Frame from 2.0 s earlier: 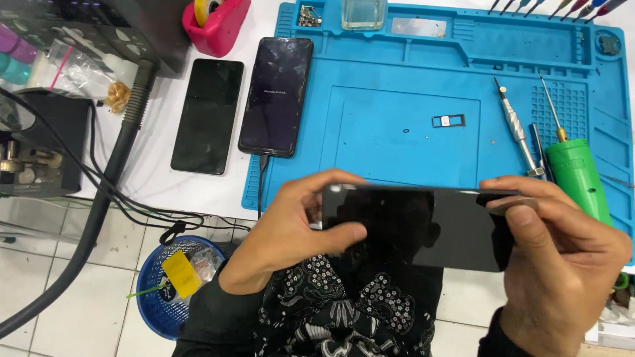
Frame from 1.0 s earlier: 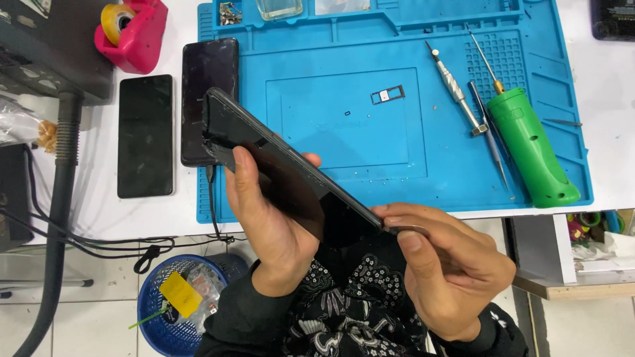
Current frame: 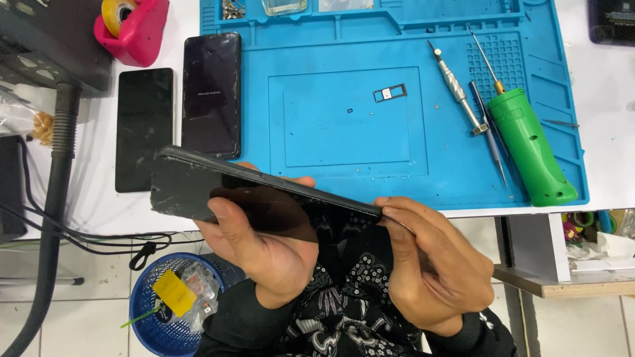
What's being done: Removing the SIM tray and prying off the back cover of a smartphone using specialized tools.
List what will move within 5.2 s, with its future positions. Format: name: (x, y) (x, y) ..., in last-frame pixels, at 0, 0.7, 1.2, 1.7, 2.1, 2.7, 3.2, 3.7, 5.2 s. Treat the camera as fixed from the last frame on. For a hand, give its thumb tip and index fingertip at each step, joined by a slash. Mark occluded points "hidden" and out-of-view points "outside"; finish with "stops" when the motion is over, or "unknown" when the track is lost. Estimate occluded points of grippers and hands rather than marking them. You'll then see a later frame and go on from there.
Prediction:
black smartphone with cracked screen: (268, 198) (266, 202) (262, 184) (270, 188) (266, 206) (281, 199) (293, 205) (284, 212) (339, 225)
thin metal pry pick: (385, 218) (376, 207) (418, 215) (385, 216) (374, 222) (383, 239) (375, 216) (360, 220) (377, 196)
left hand: (218, 203)/(194, 167) (229, 204)/(204, 170) (215, 182)/(201, 149) (223, 186)/(202, 153) (227, 211)/(199, 175) (235, 185)/(223, 150) (261, 187)/(257, 153) (261, 211)/(235, 187) (314, 201)/(310, 167)
right hand: (394, 214)/(388, 212) (382, 204)/(376, 200) (417, 215)/(409, 201) (385, 214)/(374, 215) (380, 214)/(375, 210) (404, 240)/(391, 233) (378, 213)/(367, 212) (368, 221)/(365, 212) (380, 192)/(368, 196)

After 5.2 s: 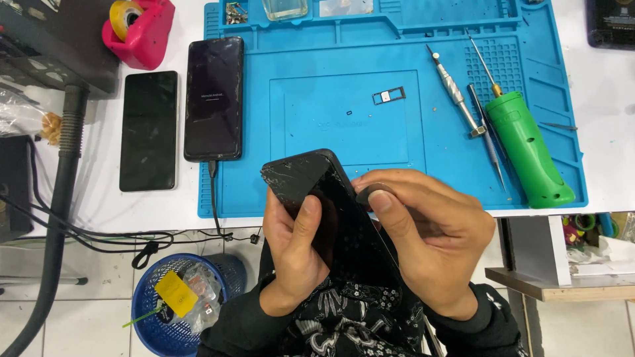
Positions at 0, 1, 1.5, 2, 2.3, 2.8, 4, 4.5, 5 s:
black smartphone with cracked screen: (335, 223) (335, 233) (344, 237) (344, 236) (343, 229) (350, 230) (354, 231) (350, 233) (349, 233)
thin metal pry pick: (371, 194) (380, 219) (390, 209) (391, 207) (375, 207) (395, 194) (423, 197) (399, 214) (395, 208)
left hand: (311, 200)/(308, 167) (319, 214)/(312, 183) (324, 220)/(320, 187) (334, 225)/(322, 200) (339, 234)/(315, 212) (346, 227)/(329, 195) (361, 241)/(344, 212) (354, 246)/(339, 213) (350, 248)/(338, 213)
right hand: (374, 190)/(363, 195) (379, 213)/(377, 214) (385, 208)/(380, 206) (385, 201)/(383, 200) (380, 206)/(380, 198) (392, 189)/(390, 192) (420, 195)/(410, 202) (402, 205)/(399, 206) (396, 203)/(392, 204)

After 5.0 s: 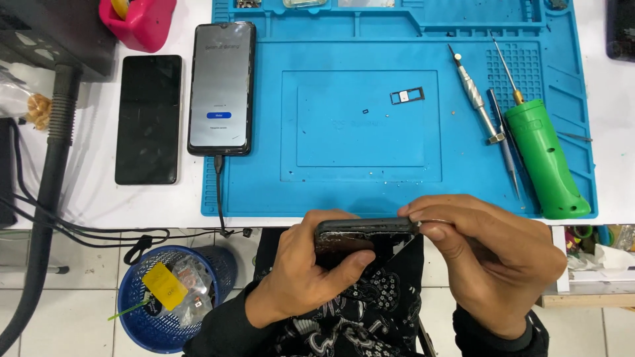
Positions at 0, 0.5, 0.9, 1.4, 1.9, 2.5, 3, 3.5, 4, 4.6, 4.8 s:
black smartphone with cracked screen: (365, 241) (374, 247) (376, 247) (381, 245) (334, 227) (364, 171) (413, 155) (409, 158) stops
black phone back cover: hidden hidden hidden hidden hidden hidden (389, 150) (384, 153) (378, 159) (372, 166) (369, 166)
thin metal pry pick: (429, 223) (404, 227) (405, 230) (404, 219) (441, 170) stops
left hand: (367, 258)/(354, 220) (390, 267)/(377, 225) (391, 268)/(380, 231) (395, 266)/(379, 235) (342, 203)/(332, 162) (360, 169)/(328, 80) (426, 218)/(383, 111) (410, 208)/(375, 117) (391, 207)/(367, 118) (388, 210)/(359, 123) (384, 212)/(354, 125)
right hand: (425, 216)/(418, 215) (396, 228)/(392, 224) (400, 229)/(396, 228) (398, 218)/(396, 221) (438, 173)/(466, 202) (347, 254)/(398, 146) (407, 246)/(389, 147) (409, 240)/(384, 152) (401, 241)/(383, 153) (419, 238)/(378, 158) (424, 242)/(377, 162)

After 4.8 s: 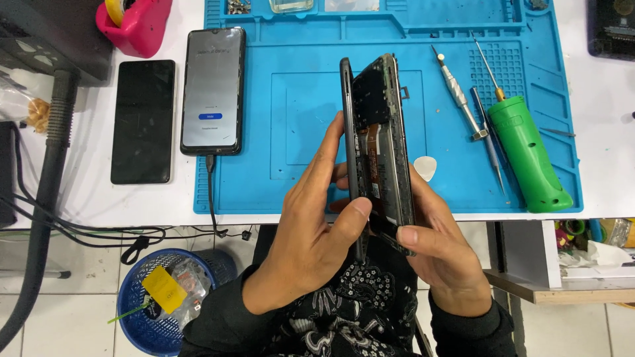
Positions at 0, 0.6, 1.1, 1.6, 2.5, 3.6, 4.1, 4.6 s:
black smartphone with cracked screen: (385, 152) (394, 147) (401, 145) (406, 144) (421, 143) (426, 148) (424, 151) (411, 150)
black phone back cover: (351, 157) (353, 156) (355, 157) (337, 161) (321, 159) (313, 169) (309, 170) (304, 165)
left hand: (364, 198)/(338, 119) (360, 189)/(335, 115) (361, 192)/(329, 119) (331, 203)/(310, 127) (317, 201)/(297, 134) (312, 222)/(298, 155) (312, 228)/(281, 163) (304, 220)/(278, 158)
right hand: (401, 227)/(361, 155) (410, 216)/(371, 147) (425, 219)/(379, 159) (453, 220)/(438, 209) (467, 216)/(424, 149) (470, 219)/(438, 179) (461, 218)/(431, 186) (463, 216)/(411, 166)

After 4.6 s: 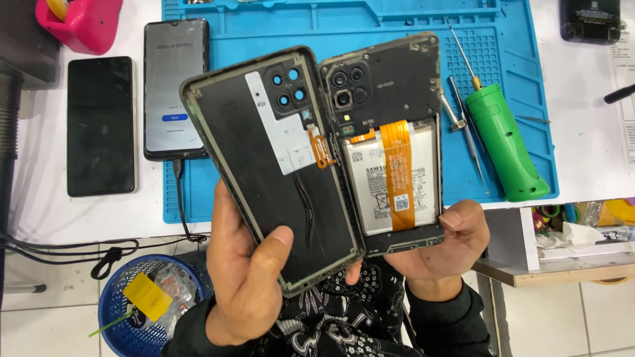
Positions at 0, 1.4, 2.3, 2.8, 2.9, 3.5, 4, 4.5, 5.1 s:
black smartphone with cracked screen: (387, 147) (428, 145) (431, 91) (435, 104) (438, 103) (412, 110) (415, 110) (434, 98) (433, 97)
black phone back cover: (275, 169) (263, 164) (270, 134) (300, 132) (296, 133) (276, 146) (287, 147) (284, 141) (277, 134)
left hand: (277, 229)/(246, 162) (239, 201)/(234, 138) (258, 158)/(247, 112) (275, 148)/(257, 85) (270, 147)/(249, 83) (251, 166)/(247, 105) (273, 156)/(257, 112) (263, 162)/(245, 133) (247, 157)/(242, 132)
right hand: (443, 213)/(387, 165) (461, 212)/(401, 137) (513, 133)/(409, 91) (520, 136)/(412, 100) (517, 133)/(414, 91) (471, 119)/(390, 87) (479, 120)/(390, 89) (486, 121)/(412, 83) (478, 129)/(418, 90)

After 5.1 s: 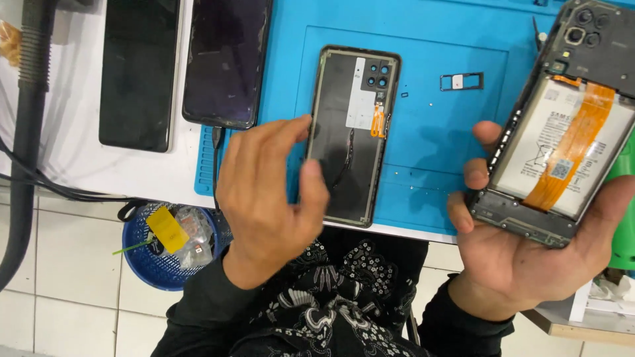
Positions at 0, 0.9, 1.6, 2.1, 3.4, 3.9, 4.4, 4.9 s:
black smartphone with cracked screen: (566, 124) (581, 131) (588, 139) (580, 136) (588, 141) stops
black phone back cover: (349, 136) (352, 99) (338, 107) (262, 67) (329, 95) (325, 123) (324, 125) (325, 109)
left hand: (309, 159)/(305, 122) (262, 151)/(347, 92) (261, 146)/(338, 81) (176, 138)/(255, 66) (346, 153)/(304, 75) (352, 172)/(321, 108) (354, 169)/(321, 115) (366, 125)/(369, 81)
right hand: (627, 188)/(544, 106) outside/(548, 99) outside/(565, 100) outside/(564, 97) outside/(574, 100) outside/(574, 99) outside/(572, 100) outside/(571, 100)

